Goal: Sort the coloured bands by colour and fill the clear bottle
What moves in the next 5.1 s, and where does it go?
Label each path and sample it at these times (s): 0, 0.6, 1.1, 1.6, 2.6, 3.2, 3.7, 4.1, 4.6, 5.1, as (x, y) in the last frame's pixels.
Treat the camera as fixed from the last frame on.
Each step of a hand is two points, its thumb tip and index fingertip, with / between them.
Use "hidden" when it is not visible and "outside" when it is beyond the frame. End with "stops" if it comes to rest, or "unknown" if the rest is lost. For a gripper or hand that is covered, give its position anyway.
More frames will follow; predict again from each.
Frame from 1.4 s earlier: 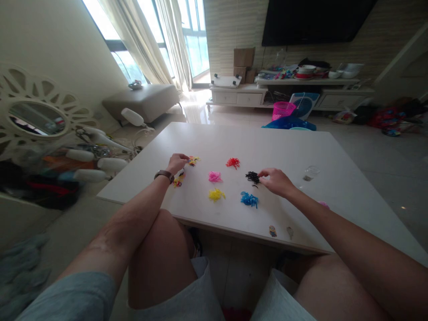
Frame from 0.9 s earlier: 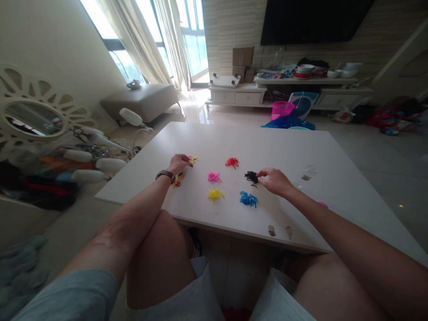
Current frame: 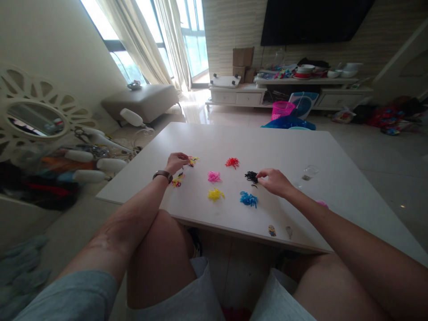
black band: hidden hidden hidden hidden hidden hidden (205, 168) (230, 179) (234, 182) (235, 182)
left hand: (192, 162)/(189, 159) (189, 163)/(188, 161) (188, 166)/(188, 164) (189, 161)/(188, 161) (192, 165)/(190, 164) (192, 169)/(191, 168) (208, 167)/(207, 167) (230, 181)/(230, 179) (237, 184)/(235, 182) (236, 183)/(234, 181)
right hand: (260, 179)/(256, 179) (259, 179)/(257, 180) (259, 179)/(257, 181) (259, 180)/(257, 181) (259, 180)/(256, 181) (258, 180)/(256, 182) (251, 185)/(246, 184) (242, 195)/(231, 184) stops

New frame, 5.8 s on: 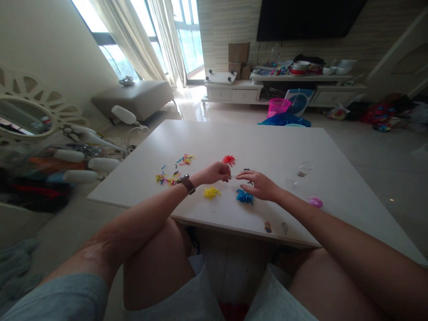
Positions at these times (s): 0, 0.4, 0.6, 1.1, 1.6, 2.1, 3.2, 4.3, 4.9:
black band: (240, 185) (253, 173) (252, 173) hidden hidden hidden hidden hidden hidden
blue band: hidden hidden hidden hidden (232, 181) (236, 183) (242, 186) (244, 190) hidden
left hand: (231, 179)/(230, 178) (231, 180)/(230, 179) (231, 180)/(231, 180) (232, 180)/(231, 179) (234, 182)/(230, 179) (230, 183)/(230, 182) (209, 184)/(216, 189) (210, 187)/(215, 190) (212, 187)/(215, 190)
right hand: (242, 185)/(234, 180) (255, 176)/(252, 173) (254, 178)/(251, 174) (242, 189)/(232, 177) (242, 191)/(231, 182) (242, 188)/(234, 184) (245, 188)/(240, 188) (247, 192)/(244, 193) (247, 200)/(237, 193)

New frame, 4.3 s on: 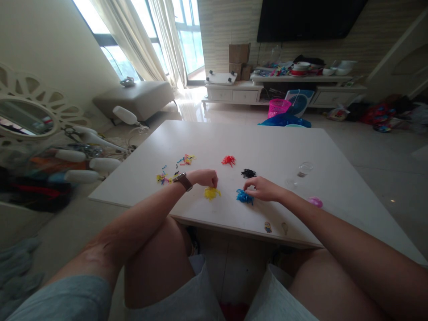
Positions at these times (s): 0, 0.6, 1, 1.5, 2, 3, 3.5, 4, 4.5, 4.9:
left hand: (211, 187)/(216, 190) (212, 187)/(216, 190) (212, 187)/(216, 190) (213, 188)/(215, 190) (213, 188)/(215, 190) (214, 188)/(214, 190) (198, 163)/(197, 164) (182, 167)/(183, 166) (178, 169)/(177, 168) (178, 165)/(177, 166)
right hand: (247, 192)/(244, 193) (247, 200)/(238, 193) (245, 201)/(236, 193) (244, 202)/(235, 194) (244, 202)/(235, 194) (243, 201)/(235, 194) (243, 198)/(236, 191) stops

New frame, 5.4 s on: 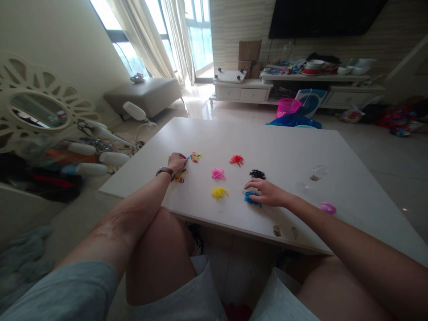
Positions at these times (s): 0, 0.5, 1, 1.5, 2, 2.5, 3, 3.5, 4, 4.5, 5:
black band: hidden hidden hidden (239, 174) (247, 179) (247, 177) (247, 177) (248, 176) (248, 176) (264, 176) hidden
left hand: (187, 161)/(186, 160) (184, 165)/(183, 164) (189, 165)/(188, 165) (241, 174)/(236, 173) (248, 180)/(246, 178) (242, 180)/(243, 178) (247, 179)/(244, 183) (247, 178)/(244, 182) (246, 178)/(244, 182) (237, 179)/(238, 178) (239, 180)/(239, 177)
right hand: (251, 197)/(244, 192) (251, 196)/(245, 192) (250, 196)/(245, 192) (247, 182)/(246, 181) (247, 181)/(246, 183) (249, 178)/(250, 180) (249, 179)/(250, 182) (251, 176)/(253, 181) (252, 176)/(253, 179) (266, 176)/(265, 177) (260, 184)/(258, 184)

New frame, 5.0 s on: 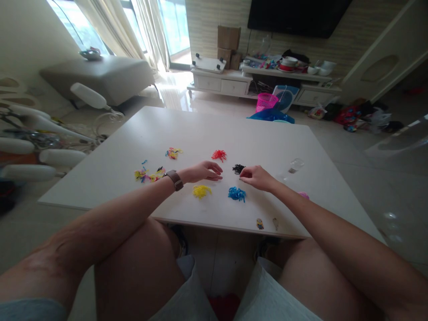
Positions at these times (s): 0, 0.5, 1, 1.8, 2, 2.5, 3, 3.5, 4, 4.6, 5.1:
blue band: hidden hidden (228, 175) (236, 169) (237, 169) (238, 169) (243, 188) hidden hidden hidden hidden
red band: hidden hidden (225, 173) (216, 162) (218, 157) hidden hidden hidden hidden hidden hidden
left hand: (222, 177)/(222, 173) (224, 175)/(221, 172) (227, 176)/(226, 172) (221, 159)/(217, 159) (218, 155)/(215, 152) (211, 147)/(211, 145) (205, 150)/(206, 145) (198, 154)/(201, 149) (153, 156)/(152, 153) (148, 169)/(147, 163) (152, 169)/(152, 164)
right hand: (243, 179)/(241, 180) (244, 181)/(240, 182) (234, 180)/(224, 175) (239, 170)/(237, 171) (240, 170)/(238, 171) (242, 172)/(239, 172) (247, 191)/(243, 190) (246, 186)/(242, 184) (248, 184)/(244, 183) (244, 183)/(242, 183) (244, 183)/(243, 184)

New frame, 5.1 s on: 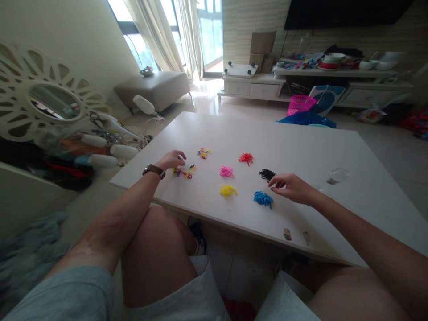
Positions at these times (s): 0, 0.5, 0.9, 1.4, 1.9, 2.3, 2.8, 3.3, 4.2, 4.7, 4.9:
pink band: hidden hidden hidden hidden hidden hidden hidden (193, 166) (230, 167) (262, 174) (262, 176)
left hand: (186, 166)/(186, 162) (194, 168)/(197, 163) (193, 168)/(197, 164) (193, 166)/(196, 161) (195, 165)/(196, 160) (194, 164)/(195, 160) (193, 168)/(193, 164) (193, 168)/(194, 164) (231, 168)/(231, 166) (262, 178)/(263, 175) (262, 180)/(261, 177)
right hand: (272, 189)/(270, 189) (271, 189)/(269, 190) (271, 189)/(270, 191) (271, 190)/(269, 191) (271, 190)/(269, 192) (271, 190)/(269, 192) (270, 191)/(269, 193) (270, 191)/(268, 193) (262, 187)/(262, 187) (265, 179)/(262, 176) (266, 178)/(263, 179)

